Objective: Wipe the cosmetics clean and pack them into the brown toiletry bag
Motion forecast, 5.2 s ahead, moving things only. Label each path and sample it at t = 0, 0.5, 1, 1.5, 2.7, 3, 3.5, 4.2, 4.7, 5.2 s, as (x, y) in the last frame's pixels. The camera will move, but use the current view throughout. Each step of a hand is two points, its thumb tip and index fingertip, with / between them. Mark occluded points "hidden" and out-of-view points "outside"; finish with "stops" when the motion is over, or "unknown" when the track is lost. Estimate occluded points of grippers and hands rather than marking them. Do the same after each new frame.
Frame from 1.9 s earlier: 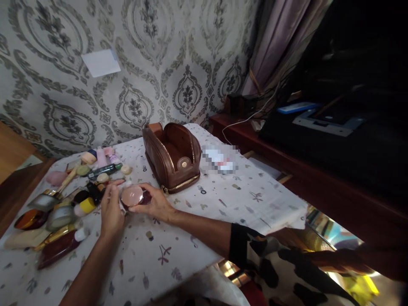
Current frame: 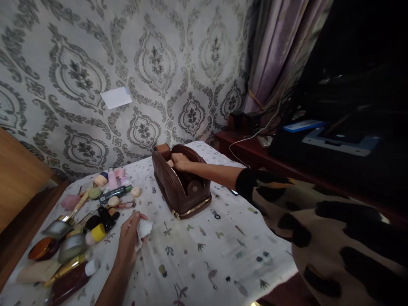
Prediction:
white wipe: (144, 229) (145, 228) (144, 228) (99, 223) (71, 228) (75, 211) (124, 217) (126, 215) (127, 233) (126, 225)
frosted jar with gold lid: (73, 247) (73, 247) (73, 247) (73, 247) (76, 228) (76, 223) (135, 215) (138, 218) (136, 226) (138, 223)
left hand: (143, 212)/(145, 219) (142, 210)/(147, 219) (139, 212)/(146, 220) (94, 221)/(103, 214) (80, 225)/(70, 222) (89, 204)/(82, 200) (135, 211)/(130, 205) (127, 213)/(128, 204) (127, 212)/(135, 207) (133, 212)/(134, 209)
right hand: (169, 168)/(171, 162) (164, 160)/(167, 154) unknown

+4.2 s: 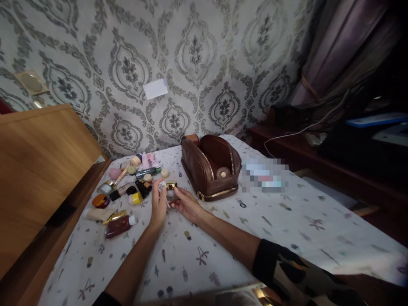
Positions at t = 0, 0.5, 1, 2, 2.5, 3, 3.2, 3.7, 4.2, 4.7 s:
white wipe: (161, 187) (162, 201) (161, 195) (153, 196) (159, 200) (163, 188) (163, 193) (172, 184) (164, 189) (156, 188)
frosted jar with gold lid: (170, 191) (170, 197) (171, 195) (166, 200) (165, 205) (172, 193) (171, 190) (177, 186) (175, 190) (173, 190)
left hand: (163, 185)/(163, 179) (163, 184)/(168, 183) (167, 186)/(167, 184) (152, 181)/(159, 181) (166, 186)/(172, 187) (168, 188)/(164, 181) (172, 189)/(164, 178) (173, 191)/(173, 178) (166, 186)/(168, 180) (155, 184)/(153, 185)
right hand: (174, 188)/(171, 189) (170, 196)/(168, 196) (171, 195)/(171, 193) (166, 201)/(167, 197) (163, 214)/(165, 202) (173, 193)/(171, 188) (175, 190)/(174, 186) (179, 184)/(178, 186) (176, 187)/(173, 186) (176, 185)/(173, 185)

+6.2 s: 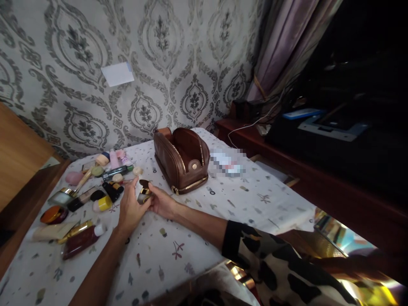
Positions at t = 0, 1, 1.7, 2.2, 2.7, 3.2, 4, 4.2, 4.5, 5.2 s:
left hand: (149, 194)/(138, 176) (150, 192)/(140, 177) (143, 189)/(143, 179) (148, 191)/(139, 180) (133, 184)/(135, 180) (145, 191)/(142, 181) (135, 184)/(140, 182) (140, 188)/(143, 186) (149, 192)/(142, 180) (147, 181)/(146, 178)
right hand: (148, 182)/(143, 191) (152, 180)/(145, 187) (153, 181)/(145, 185) (150, 180)/(144, 188) (151, 182)/(143, 187) (152, 180)/(143, 186) (148, 186)/(142, 191) (149, 185)/(143, 189) (149, 183)/(144, 191) (153, 179)/(148, 185)

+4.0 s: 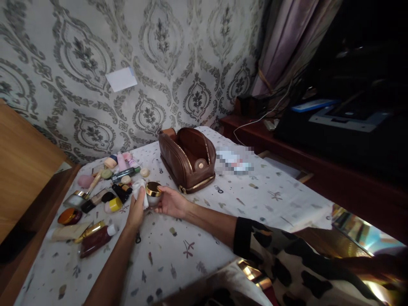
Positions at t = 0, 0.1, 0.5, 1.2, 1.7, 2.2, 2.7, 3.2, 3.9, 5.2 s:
white wipe: (140, 191) (143, 193) (146, 193) (145, 184) (136, 185) (149, 187) (142, 188) (141, 189) (150, 190) (152, 193)
left hand: (143, 185)/(148, 183) (148, 189)/(151, 187) (158, 193)/(150, 182) (155, 182)/(153, 179) (145, 180)/(142, 177) (146, 180)/(150, 182) (133, 180)/(134, 182) (135, 179)/(137, 181) (157, 186)/(151, 177) (161, 191)/(150, 177)
right hand: (156, 187)/(151, 192) (157, 186)/(151, 190) (157, 184)/(152, 192) (160, 179)/(156, 186) (157, 182)/(153, 186) (160, 180)/(156, 183) (161, 180)/(157, 182) (160, 180)/(157, 182) (159, 180)/(154, 186) (158, 180)/(154, 189)

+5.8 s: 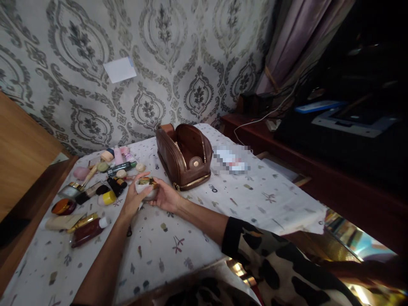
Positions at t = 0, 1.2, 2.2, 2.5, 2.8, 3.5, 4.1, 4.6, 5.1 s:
white wipe: (142, 188) (141, 185) (143, 179) (147, 181) (149, 184) (145, 178) (141, 185) (142, 179) (147, 177)
frosted jar with gold lid: (149, 189) (150, 187) (155, 184) (156, 184) (159, 181) (154, 183) (148, 189) (149, 189) (150, 186)
left hand: (151, 186)/(149, 174) (144, 178)/(147, 177) (147, 181)/(146, 169) (149, 181)/(152, 176) (150, 185)/(150, 177) (145, 181)/(147, 175) (142, 177)/(147, 178) (141, 179)/(145, 180) (151, 183)/(150, 172)
right hand: (152, 177)/(146, 182) (155, 179)/(147, 182) (157, 175)/(152, 178) (158, 174)/(154, 177) (159, 173)/(155, 175) (156, 173)/(152, 176) (151, 176)/(146, 180) (141, 197)/(145, 181) (152, 176)/(148, 178)

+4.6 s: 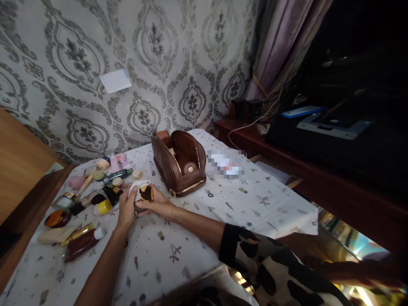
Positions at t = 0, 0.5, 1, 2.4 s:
frosted jar with gold lid: (145, 196) (146, 193) (146, 192) (139, 188)
left hand: (136, 186)/(141, 187) (147, 191)/(145, 179) (143, 193)/(142, 179) (139, 184)/(141, 178)
right hand: (136, 205)/(141, 188) (147, 184)/(144, 185) (147, 181)/(144, 189) (140, 197)/(151, 186)

